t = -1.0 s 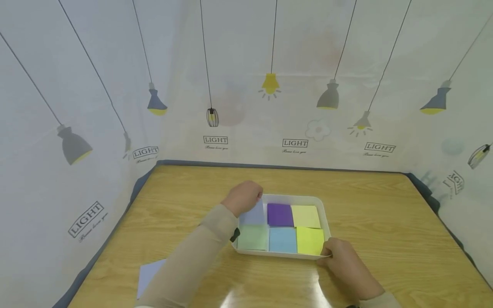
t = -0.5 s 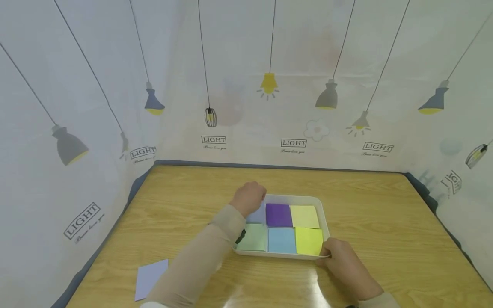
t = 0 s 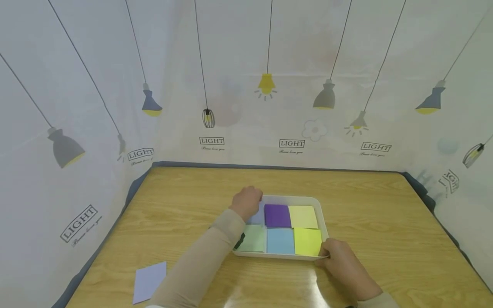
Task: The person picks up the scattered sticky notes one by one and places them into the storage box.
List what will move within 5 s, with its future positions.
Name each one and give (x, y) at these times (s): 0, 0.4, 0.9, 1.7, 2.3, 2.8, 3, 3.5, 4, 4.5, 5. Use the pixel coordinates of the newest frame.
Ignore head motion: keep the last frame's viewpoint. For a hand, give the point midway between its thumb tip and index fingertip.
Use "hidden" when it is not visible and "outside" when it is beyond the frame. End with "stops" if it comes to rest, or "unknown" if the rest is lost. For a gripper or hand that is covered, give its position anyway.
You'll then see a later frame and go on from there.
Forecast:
lavender sticky note: (149, 281) (149, 281) (149, 281) (149, 281) (149, 281) (149, 281) (149, 281) (149, 283) (152, 277) (174, 251) (192, 240)
left hand: (258, 200) (258, 200) (255, 201) (237, 211) (212, 227) (187, 249) (177, 258) (168, 263) (167, 252) (185, 232) (203, 220)

